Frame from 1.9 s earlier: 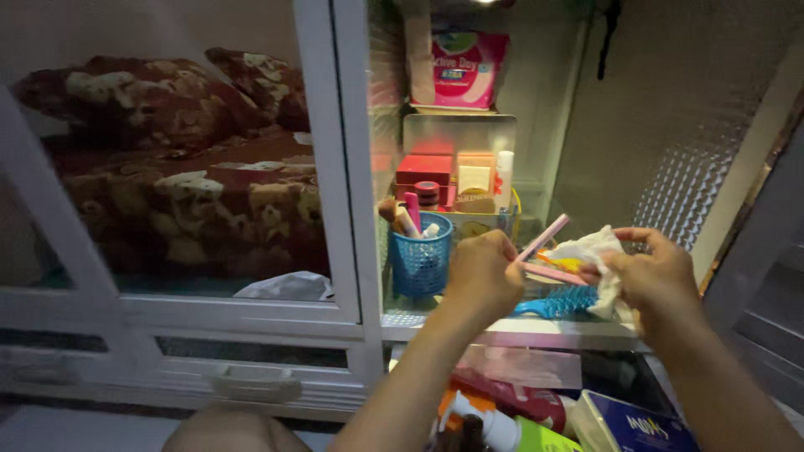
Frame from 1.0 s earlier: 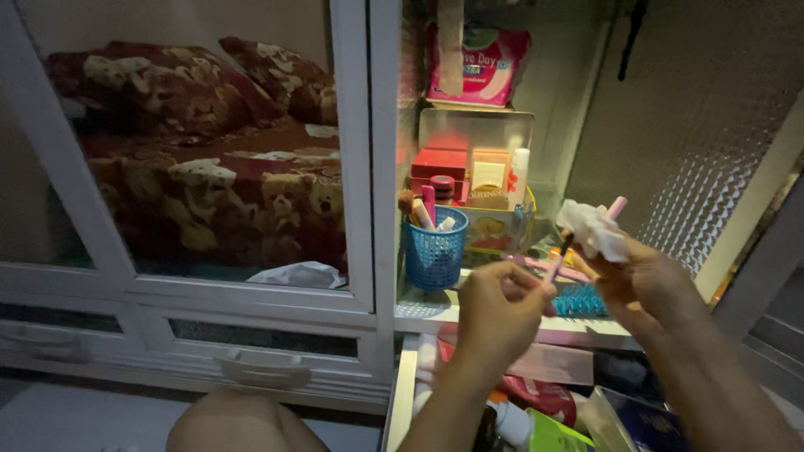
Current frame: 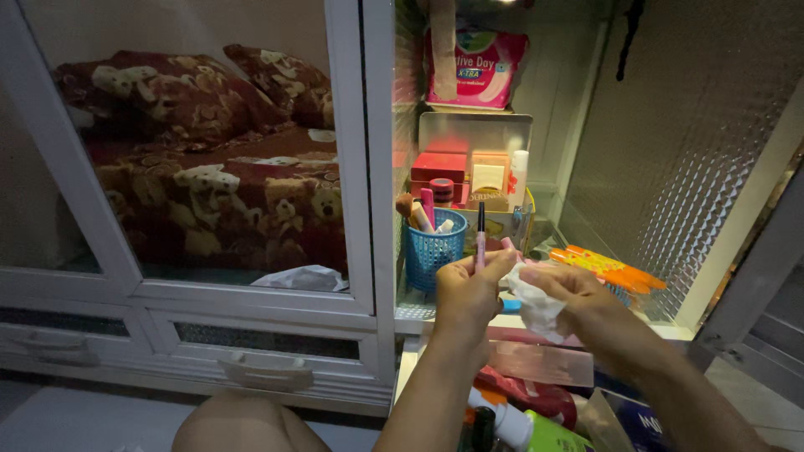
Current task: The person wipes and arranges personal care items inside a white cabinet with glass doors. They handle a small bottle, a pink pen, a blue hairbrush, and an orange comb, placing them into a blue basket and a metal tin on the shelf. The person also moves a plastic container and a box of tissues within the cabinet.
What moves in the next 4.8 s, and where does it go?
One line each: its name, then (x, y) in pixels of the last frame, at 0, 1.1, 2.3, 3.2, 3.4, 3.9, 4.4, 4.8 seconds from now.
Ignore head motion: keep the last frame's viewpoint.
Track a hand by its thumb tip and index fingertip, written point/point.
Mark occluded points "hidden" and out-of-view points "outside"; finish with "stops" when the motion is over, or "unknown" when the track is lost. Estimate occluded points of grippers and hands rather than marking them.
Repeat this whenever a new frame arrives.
pink cosmetic pen with black tip: (480, 244) (521, 262) (524, 237) (426, 211) (434, 211) stops
pink cosmetic pen: (568, 272) (568, 272) (568, 272) hidden hidden (526, 267) (496, 268) (503, 274)
white wipe: (536, 299) (603, 305) (593, 269) hidden hidden hidden hidden (617, 260)
left hand: (512, 253)/(518, 254) (550, 283)/(539, 286) (494, 260)/(502, 279) (483, 281)/(474, 296) (483, 280)/(474, 288) (495, 291)/(485, 299) (509, 269)/(509, 268) (509, 271)/(518, 272)
right hand: (540, 273)/(524, 283) (601, 239)/(587, 241) (561, 208)/(555, 215) (433, 214)/(434, 205) (488, 203)/(489, 196) (563, 280)/(560, 271) (533, 288)/(535, 278) (617, 259)/(614, 219)

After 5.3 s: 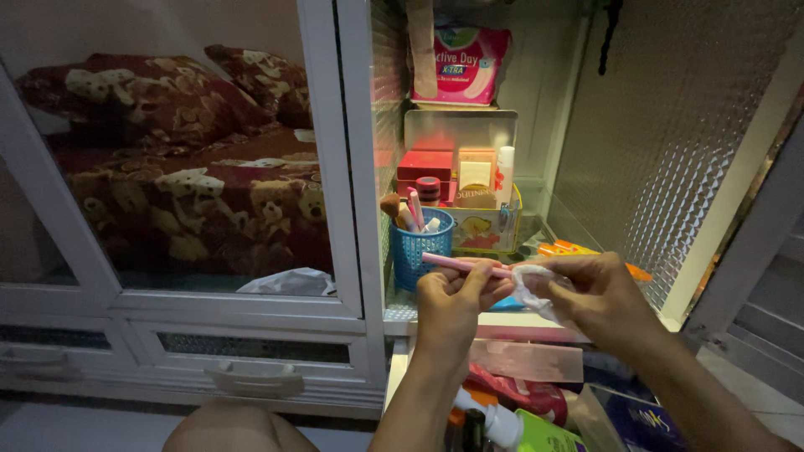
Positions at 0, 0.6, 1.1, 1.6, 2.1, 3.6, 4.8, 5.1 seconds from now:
pink cosmetic pen: (471, 266) (489, 249) (506, 256) (522, 269) (535, 270) (508, 268) (473, 255) (463, 253)
white wipe: (536, 286) (543, 277) (566, 308) (565, 295) (579, 274) (545, 290) (525, 288) (529, 276)
left hand: (483, 262)/(494, 265) (522, 272)/(525, 273) (516, 271)/(523, 278) (526, 284)/(534, 286) (534, 283)/(545, 292) (496, 278)/(519, 284) (471, 265)/(505, 271) (468, 268)/(489, 266)
right hand: (535, 280)/(522, 274) (537, 283)/(525, 282) (562, 269)/(532, 260) (530, 275)/(532, 275) (547, 259)/(555, 255) (518, 253)/(499, 259) (507, 276)/(517, 268) (526, 232)/(523, 244)

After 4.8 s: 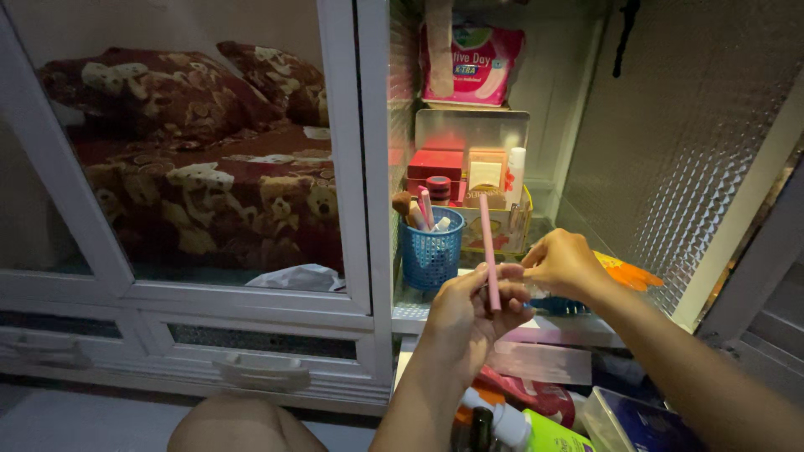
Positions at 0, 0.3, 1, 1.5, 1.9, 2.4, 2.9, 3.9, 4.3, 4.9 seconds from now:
pink cosmetic pen: (489, 252) (478, 249) (493, 246) (486, 247) (501, 248) (501, 208) (440, 192) (427, 196) stops
white wipe: (536, 288) (542, 276) (584, 300) (572, 312) (577, 293) (526, 218) (462, 190) hidden hidden (479, 253)
left hand: (485, 263)/(519, 269) (481, 265)/(502, 264) (506, 264)/(509, 261) (518, 273)/(518, 267) (519, 272)/(522, 265) (471, 247)/(448, 228) (457, 263)/(441, 250) (477, 327)/(475, 316) (211, 336)/(215, 335) outside
right hand: (519, 275)/(528, 268) (540, 231)/(536, 243) (531, 296)/(530, 296) (548, 280)/(540, 288) (535, 286)/(528, 285) (516, 187)/(508, 197) (441, 192)/(443, 189) (510, 275)/(515, 268) (510, 276)/(506, 272) (445, 258)/(453, 267)

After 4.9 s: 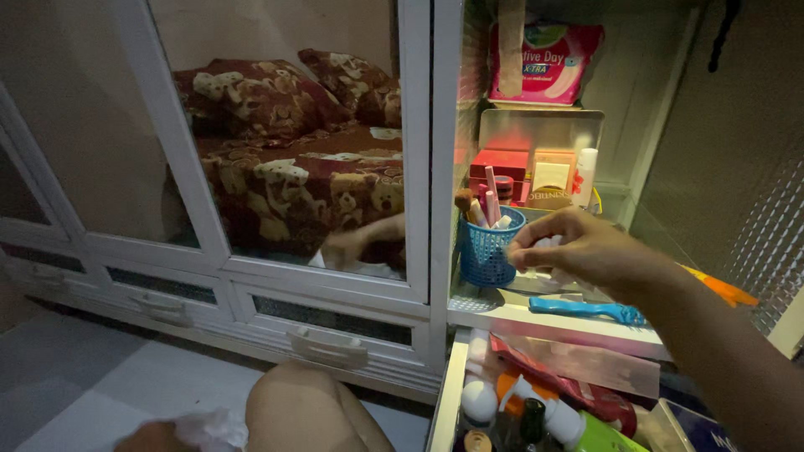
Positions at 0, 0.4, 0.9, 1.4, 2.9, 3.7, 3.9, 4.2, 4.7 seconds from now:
pink cosmetic pen: (592, 281) (592, 281) (592, 281) (592, 281) (612, 255) (620, 278) (581, 287) (604, 298) (535, 250)
white wipe: (543, 252) (505, 266) hidden hidden hidden (660, 282) (593, 253) (626, 257) (588, 284)
white plastic bag: (211, 431) (259, 357) (374, 367) (319, 364) (198, 375) hidden hidden hidden (210, 377)
left hand: (182, 427)/(169, 418) (211, 322)/(201, 279) (317, 308)/(335, 261) (276, 305)/(294, 270) (230, 352)/(222, 360) (578, 299)/(575, 318) (578, 293)/(575, 306) (595, 307)/(590, 313) (569, 293)/(549, 293)
right hand: (508, 254)/(514, 264) (458, 271)/(458, 274) (340, 287)/(340, 287) (321, 287)/(318, 287) (620, 270)/(626, 264) (667, 272)/(645, 241) (636, 270)/(607, 258) (628, 271)/(596, 272) (601, 315)/(600, 333)

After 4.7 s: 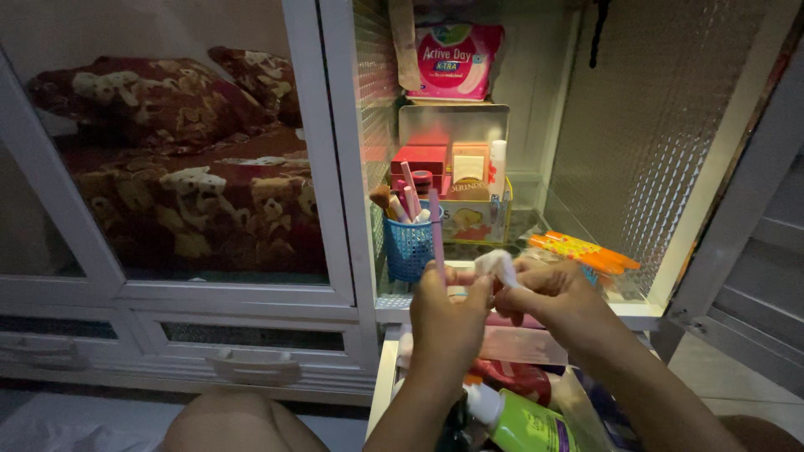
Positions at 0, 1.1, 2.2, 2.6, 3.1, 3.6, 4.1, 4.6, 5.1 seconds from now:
pink cosmetic pen: (437, 241) (451, 252) (521, 259) (514, 240) (525, 247) (516, 234) (484, 257) (487, 261) (458, 216)
white wipe: (495, 267) (569, 258) (551, 251) (540, 266) (565, 257) (541, 261) (519, 250) (511, 251) (537, 250)
left hand: (479, 278)/(462, 281) (463, 290)/(463, 305) (504, 289)/(511, 318) (490, 275)/(505, 311) (498, 277)/(496, 320) (470, 259)/(479, 265) (484, 249)/(487, 242) (497, 260)/(496, 258) (443, 198)/(442, 196)
right hand: (509, 295)/(510, 312) (557, 256)/(558, 252) (541, 251)/(515, 244) (537, 252)/(504, 239) (554, 244)/(515, 241) (522, 271)/(504, 279) (510, 274)/(511, 304) (513, 264)/(508, 299) (556, 261)/(545, 294)

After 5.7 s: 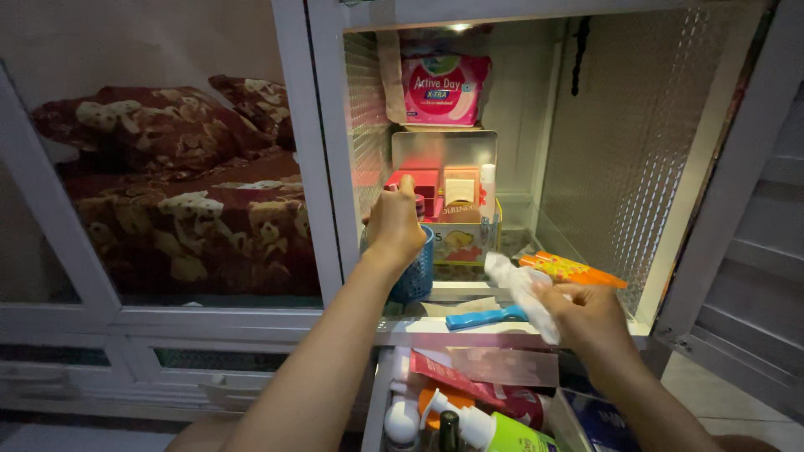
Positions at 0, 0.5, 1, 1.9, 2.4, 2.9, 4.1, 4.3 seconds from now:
white wipe: (523, 294) (596, 321) (627, 327) (512, 214) (506, 224) (517, 277) hidden hidden
blue mesh basket: (415, 267) (415, 255) (424, 279) (434, 283) (430, 283) (450, 279) (486, 153) (454, 173)
blue hairbrush: (496, 316) (496, 316) (504, 301) (449, 225) (450, 230) (454, 218) (508, 91) (470, 111)
left hand: (411, 216)/(416, 195) (436, 276)/(417, 244) (457, 269)/(444, 261) (460, 270)/(441, 257) (465, 273)/(415, 216) (485, 289)/(437, 237) (456, 243)/(444, 213) (454, 247)/(440, 217)
right hand: (547, 287)/(544, 310) (584, 294)/(583, 269) (563, 297)/(565, 275) (495, 191)/(480, 189) (485, 198)/(456, 182) (459, 258)/(491, 207) (489, 152)/(504, 145) (461, 168)/(490, 163)

